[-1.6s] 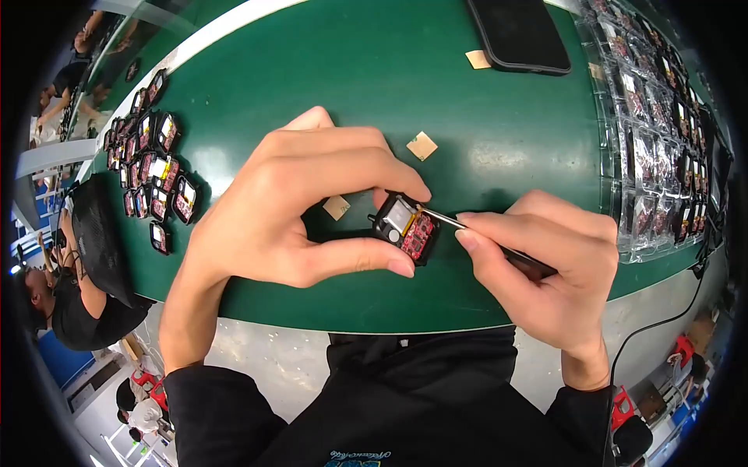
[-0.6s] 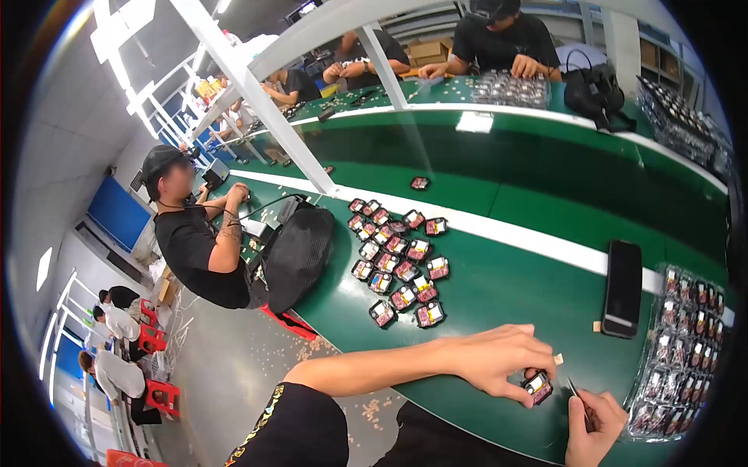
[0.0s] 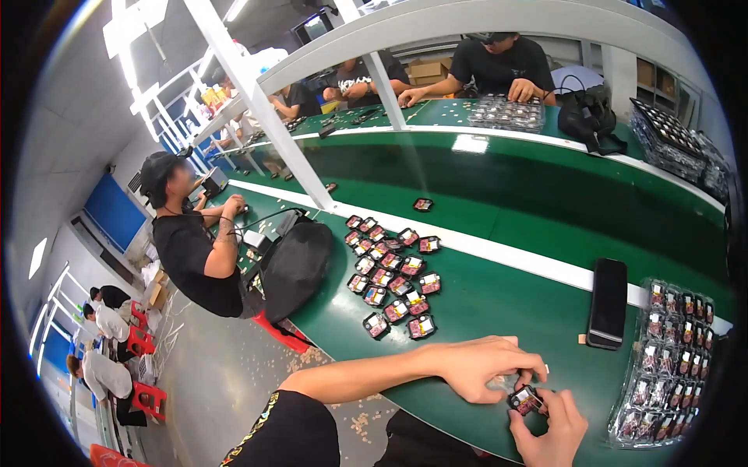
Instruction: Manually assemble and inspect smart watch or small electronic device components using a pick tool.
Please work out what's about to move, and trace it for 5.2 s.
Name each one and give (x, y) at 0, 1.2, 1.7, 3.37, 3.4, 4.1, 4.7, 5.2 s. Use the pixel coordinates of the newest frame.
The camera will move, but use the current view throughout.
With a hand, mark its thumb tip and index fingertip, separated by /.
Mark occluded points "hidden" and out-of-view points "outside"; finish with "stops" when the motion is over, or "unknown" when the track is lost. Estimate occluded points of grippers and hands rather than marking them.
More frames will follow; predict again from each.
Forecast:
metal tweezers: (538, 403) (555, 415) hidden (549, 411) (549, 410) (546, 404) (546, 407) (551, 413)
open black smartwatch case: (525, 400) (543, 416) (685, 302) (672, 298) stops
open black smartwatch case: (422, 204) (519, 302) (522, 343) (526, 392) (526, 392) (528, 388) (522, 392) (522, 393)
left hand: (499, 400)/(538, 379) (501, 312)/(518, 287) (525, 359)/(542, 326) (500, 415)/(536, 381) (500, 415)/(536, 381) (508, 411)/(531, 376) (500, 414)/(528, 380) (502, 414)/(525, 383)
right hand: (519, 413)/(538, 391) (529, 429)/(562, 407) (676, 306)/(691, 314) (543, 410)/(549, 400) (543, 410)/(548, 400) (545, 409)/(553, 392) (545, 411)/(549, 398) (544, 413)/(547, 399)

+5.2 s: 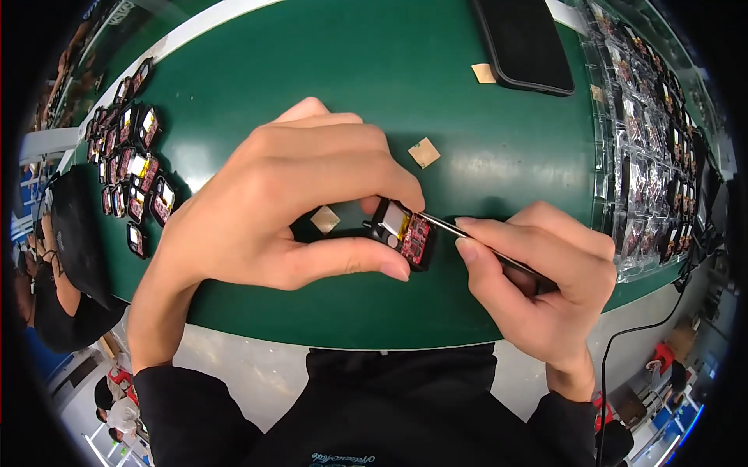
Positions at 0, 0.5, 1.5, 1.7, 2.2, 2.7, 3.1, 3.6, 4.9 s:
metal tweezers: (486, 248) (479, 244) (461, 235) (465, 251) (454, 260) (648, 92) (654, 197) (518, 214) (481, 227)
open black smartwatch case: (402, 233) (400, 229) (394, 227) (421, 233) (434, 250) (636, 80) (653, 87) stops
open black smartwatch case: hidden hidden (91, 70) (91, 70) (118, 51) (136, 41) (449, 215) (435, 207) (424, 218)
left hand: (386, 284)/(399, 203) (387, 284)/(395, 196) (387, 268)/(407, 203) (391, 267)/(440, 194) (155, 37)/(157, 6) (135, 49)/(135, 37) (389, 212)/(457, 155) (392, 241)/(430, 163) (396, 262)/(414, 179)
right hand: (471, 247)/(466, 222) (473, 243)/(463, 220) (464, 240)/(464, 220) (433, 266)/(456, 222) (430, 283)/(465, 229) (633, 89)/(651, 101) (643, 196)/(639, 161) (504, 218)/(505, 200) (476, 232)/(484, 207)

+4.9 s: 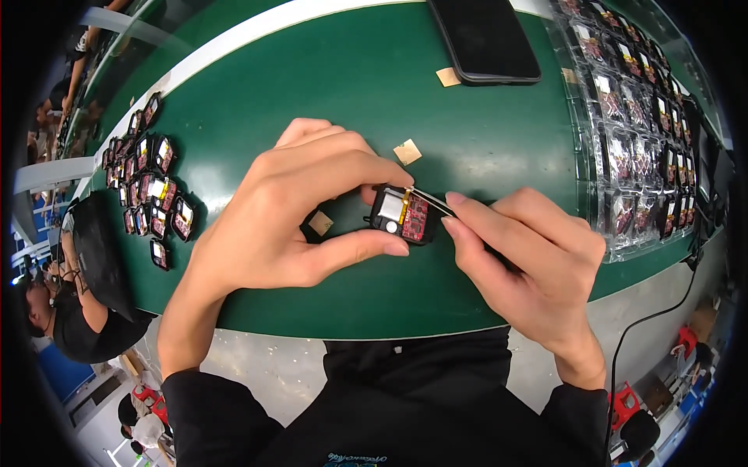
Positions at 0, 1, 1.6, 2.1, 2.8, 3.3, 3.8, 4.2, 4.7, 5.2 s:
metal tweezers: (462, 219) (469, 241) (466, 242) (466, 243) (469, 230) (436, 231) (611, 142) (652, 130) (554, 224) (503, 185)
open black smartwatch case: (401, 215) (394, 237) (394, 235) (393, 235) (395, 226) (400, 244) (599, 135) (635, 108) (644, 114) (644, 114)
open black smartwatch case: hidden hidden hidden hidden (104, 112) (104, 112) (116, 102) (124, 97) (392, 159) (402, 203)
left hand: (389, 258)/(396, 182) (383, 283)/(396, 206) (384, 279)/(386, 208) (382, 279)/(385, 210) (381, 261)/(393, 193) (357, 244)/(412, 186) (138, 77)/(129, 64) (127, 96)/(123, 88) (357, 193)/(411, 167) (384, 254)/(411, 152)
right hand: (460, 225)/(460, 200) (459, 240)/(459, 228) (458, 238)/(448, 224) (456, 238)/(448, 222) (459, 238)/(466, 221) (405, 259)/(426, 214) (582, 155)/(616, 132) (628, 119)/(650, 122) (509, 226)/(509, 191) (494, 201)/(478, 170)

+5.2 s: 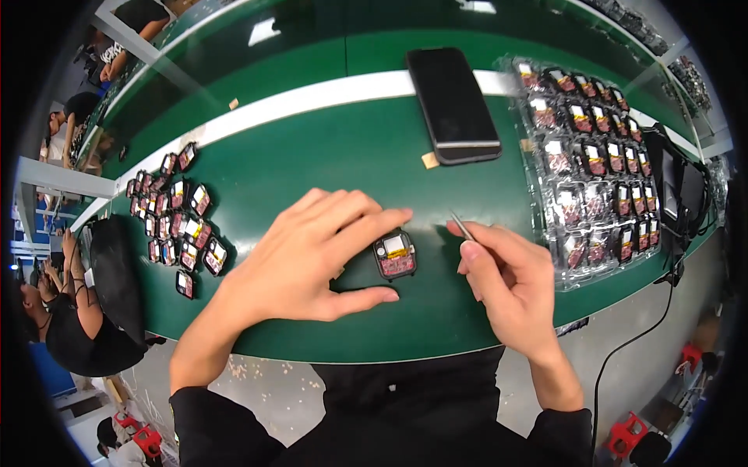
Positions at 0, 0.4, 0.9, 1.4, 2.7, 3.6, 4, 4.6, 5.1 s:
metal tweezers: (471, 239) (464, 271) (459, 278) (458, 275) (452, 282) (446, 286) (441, 289) (462, 267) (420, 301)
open black smartwatch case: (395, 255) (397, 261) (399, 275) (399, 272) (391, 281) (387, 284) (386, 284) (390, 280) (392, 278)
left hand: (381, 295)/(402, 217) (379, 290)/(392, 234) (386, 312)/(398, 245) (388, 311)/(397, 240) (371, 325)/(383, 253) (376, 319)/(387, 265) (373, 317)/(387, 265) (377, 312)/(397, 255) (369, 302)/(397, 252)
right hand: (464, 251)/(452, 229) (456, 272)/(450, 253) (451, 277)/(453, 275) (447, 276)/(449, 269) (450, 285)/(444, 269) (443, 285)/(434, 272) (442, 290)/(438, 277) (457, 275)/(460, 260) (408, 305)/(419, 264)

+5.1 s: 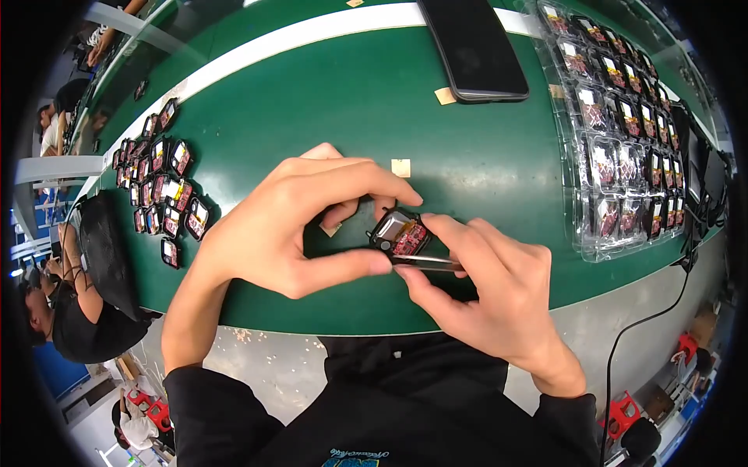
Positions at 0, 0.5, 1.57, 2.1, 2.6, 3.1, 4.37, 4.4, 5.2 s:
metal tweezers: (432, 264) (424, 278) (424, 261) (420, 258) (563, 213) (634, 186) (488, 214) (488, 216) (468, 234)
open black smartwatch case: (400, 236) (399, 233) (401, 222) (401, 241) (611, 172) (621, 162) (637, 171) stops
open black smartwatch case: (140, 89) (140, 89) (140, 89) (140, 89) (140, 89) (177, 62) (398, 211) (399, 211) (402, 223)
left hand: (372, 264)/(406, 205) (373, 232)/(392, 217) (382, 213)/(393, 196) (376, 237)/(401, 192) (245, 79)/(239, 61) (183, 63)/(174, 53) (382, 239)/(410, 175) (383, 242)/(412, 178) (387, 269)/(401, 191)
right hand: (418, 267)/(432, 219) (418, 273)/(420, 219) (415, 258)/(412, 194) (387, 266)/(406, 208) (594, 185)/(630, 161) (612, 179)/(637, 177) (476, 213)/(474, 205) (475, 214)/(474, 206) (457, 230)/(456, 218)

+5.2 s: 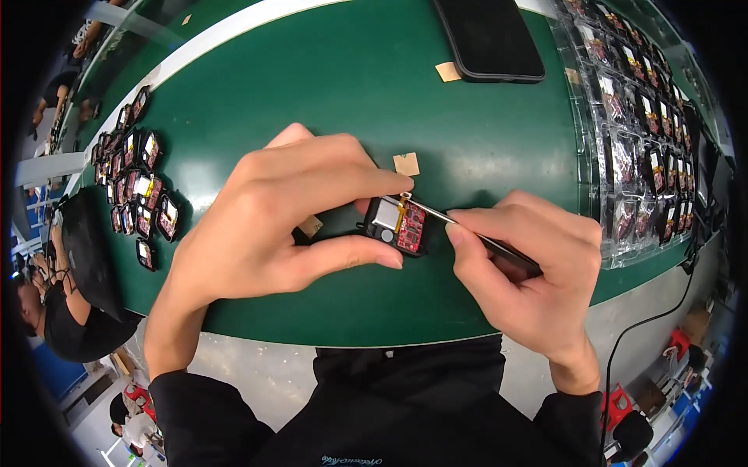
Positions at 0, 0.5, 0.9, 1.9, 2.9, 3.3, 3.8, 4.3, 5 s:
metal tweezers: (473, 235) (464, 227) (455, 227) (467, 247) (436, 236) (447, 226) (394, 233) (408, 255) hidden
open black smartwatch case: (396, 224) (399, 222) (396, 220) (388, 236) (385, 233) (393, 234) (401, 240) (422, 270) (667, 243)
left hand: (378, 274)/(395, 184) (387, 272)/(394, 181) (383, 270)/(389, 185) (371, 281)/(385, 207) (372, 271)/(386, 203) (373, 270)/(394, 191) (337, 259)/(400, 180) (327, 257)/(393, 181) (335, 201)/(355, 164)
right hand: (460, 230)/(459, 217) (468, 233)/(467, 210) (462, 233)/(460, 207) (455, 241)/(446, 221) (447, 253)/(443, 233) (457, 243)/(462, 225) (387, 263)/(408, 207) (398, 276)/(426, 222) (625, 228)/(652, 223)

